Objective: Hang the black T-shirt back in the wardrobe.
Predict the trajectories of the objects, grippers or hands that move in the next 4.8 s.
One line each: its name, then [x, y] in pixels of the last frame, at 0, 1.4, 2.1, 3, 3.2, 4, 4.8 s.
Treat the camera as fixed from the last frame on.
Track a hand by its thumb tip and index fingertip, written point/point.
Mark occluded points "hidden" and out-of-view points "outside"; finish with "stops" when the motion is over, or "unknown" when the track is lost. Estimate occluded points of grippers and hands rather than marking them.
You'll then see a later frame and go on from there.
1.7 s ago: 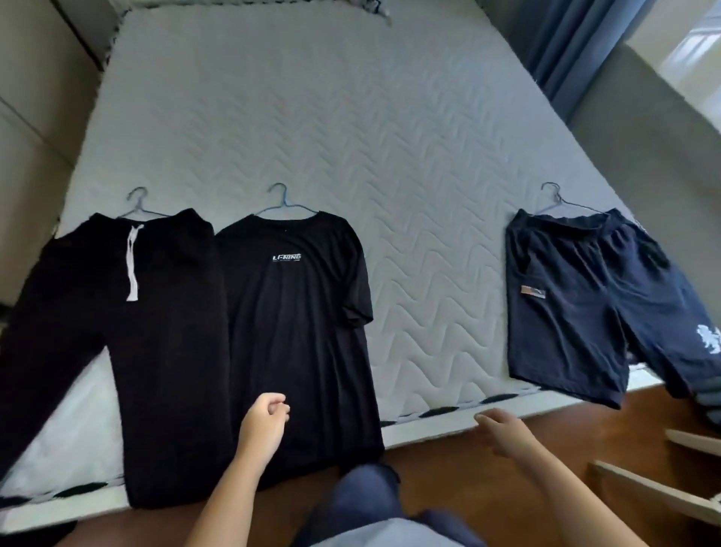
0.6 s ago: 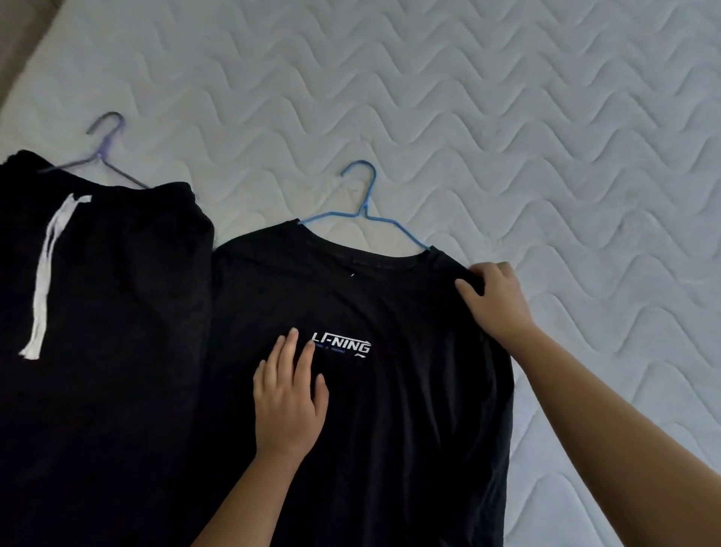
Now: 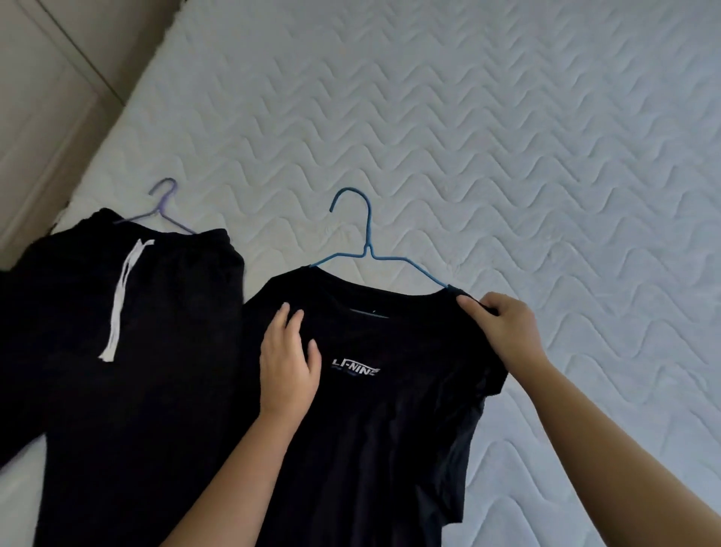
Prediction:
black T-shirt on blue hanger: [360, 423] outside hidden outside outside outside hidden

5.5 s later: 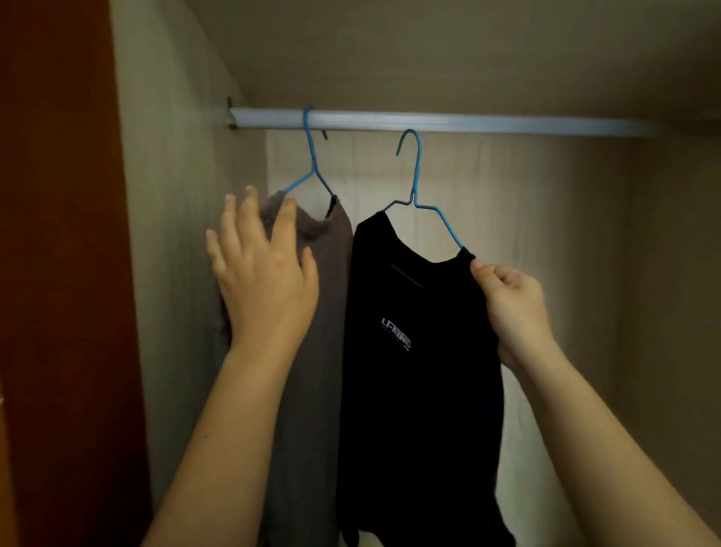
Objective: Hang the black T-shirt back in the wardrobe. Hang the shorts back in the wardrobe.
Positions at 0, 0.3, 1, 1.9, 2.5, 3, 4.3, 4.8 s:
black T-shirt on blue hanger: [419, 400] [393, 348] [398, 354] [429, 432] hidden hidden hidden hidden
gray T-shirt on blue hanger: [306, 389] [304, 356] [318, 375] [310, 409] [310, 409] hidden hidden hidden
left hand: [300, 255]/[283, 203] [272, 251]/[253, 210] [313, 270]/[295, 212] outside unknown
right hand: [470, 259]/[461, 280] [433, 207]/[431, 232] [420, 246]/[419, 243] outside outside unknown

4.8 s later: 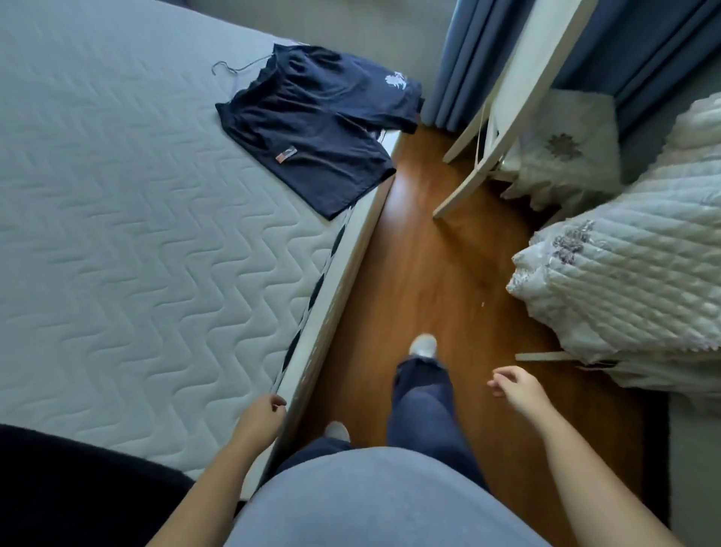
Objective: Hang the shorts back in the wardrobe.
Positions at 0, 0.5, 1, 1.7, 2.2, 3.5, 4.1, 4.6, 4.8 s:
navy shorts on purple hanger: [319, 122] [319, 122] [319, 122] [312, 124] [311, 136] [371, 84] [434, 240] [451, 421] outside
left hand: [279, 408]/[283, 406] [339, 226]/[340, 229] [304, 151]/[304, 156] [230, 113]/[221, 120] [220, 120]/[222, 131] [320, 87]/[320, 101] [558, 325]/[557, 322] outside outside
right hand: [497, 377]/[492, 375] [522, 198]/[515, 205] [418, 85]/[414, 88] [301, 33]/[300, 35] [287, 50]/[292, 53] outside/[332, 6] [366, 190]/[362, 188] [314, 394]/[318, 387] outside

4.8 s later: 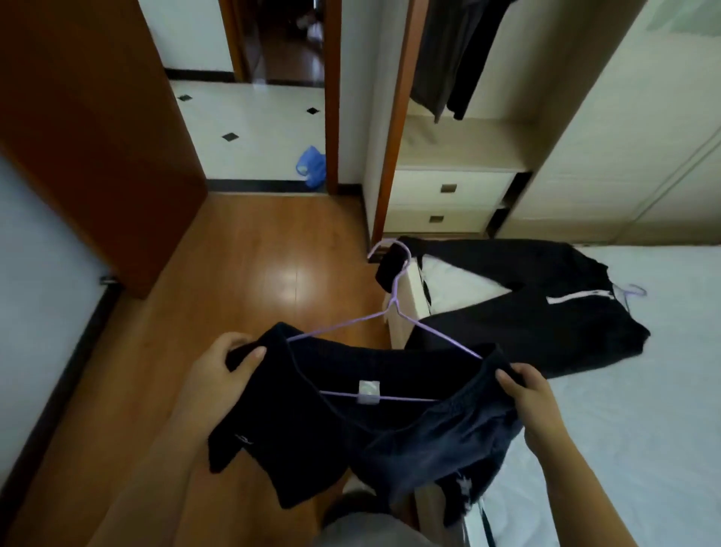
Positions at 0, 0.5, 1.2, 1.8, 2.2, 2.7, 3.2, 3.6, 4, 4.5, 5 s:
black T-shirt on blue hanger: [479, 54] [479, 54] [479, 54] [479, 54] [479, 54] [479, 54] [479, 54] [479, 54] outside outside outside
navy shorts on purple hanger: [360, 429] [323, 235] [387, 135] [446, 115] [471, 104] [543, 75] [579, 15] outside outside outside outside
left hand: [263, 345]/[258, 338] [250, 182]/[242, 185] [348, 93]/[343, 99] [442, 62]/[436, 69] [484, 52]/[480, 65] [555, 24]/[552, 22] outside outside outside outside outside
right hand: [496, 375]/[496, 378] [406, 213]/[405, 216] [451, 143]/[455, 147] [518, 143]/[525, 148] [558, 132]/[564, 140] [616, 76]/[611, 77] outside/[607, 16] outside outside outside outside

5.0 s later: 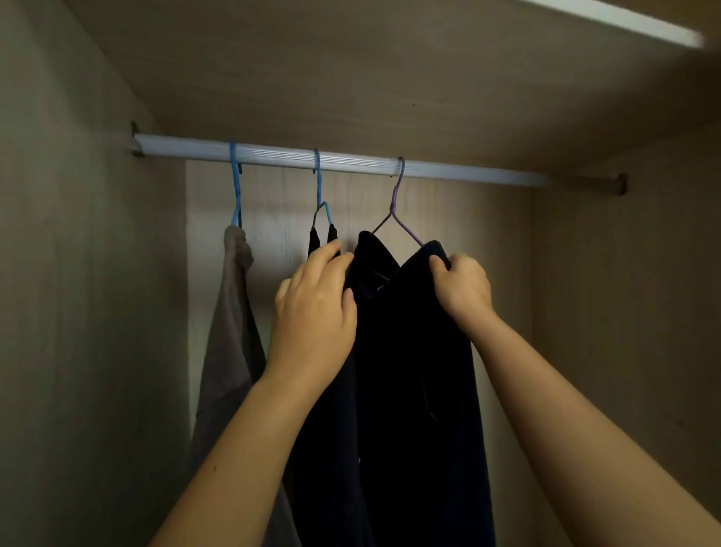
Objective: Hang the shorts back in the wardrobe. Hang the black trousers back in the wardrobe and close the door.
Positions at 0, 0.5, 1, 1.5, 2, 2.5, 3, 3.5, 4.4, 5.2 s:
black T-shirt on blue hanger: [323, 440] [315, 333] stops
navy shorts on purple hanger: [417, 389] [460, 445] [437, 479] stops
left hand: [346, 286]/[349, 246] [361, 397]/[366, 353] outside unknown
right hand: [436, 252]/[440, 275] [483, 347]/[493, 327] outside unknown

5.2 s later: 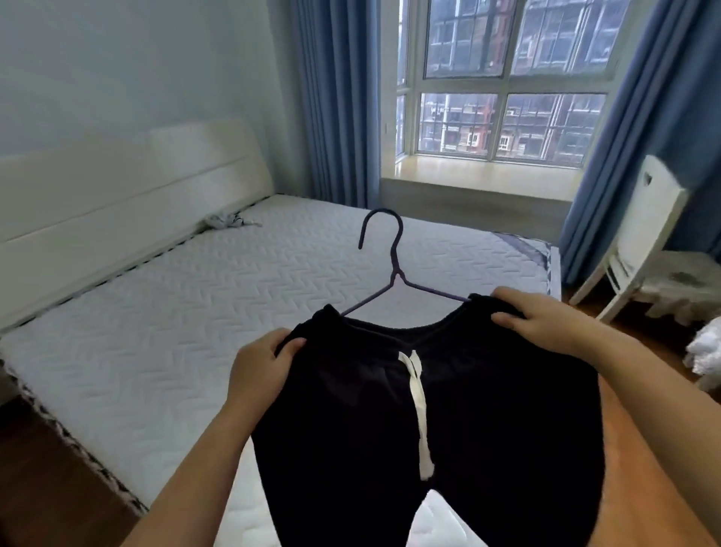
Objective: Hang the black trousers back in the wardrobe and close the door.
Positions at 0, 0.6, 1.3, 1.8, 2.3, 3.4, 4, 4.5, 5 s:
black drawstring trousers on purple hanger: [428, 434] [278, 287] [22, 269] outside hidden hidden hidden hidden hidden
left hand: [301, 335]/[306, 349] outside outside unknown
right hand: [488, 315]/[488, 316] [385, 30]/[386, 37] outside outside outside unknown

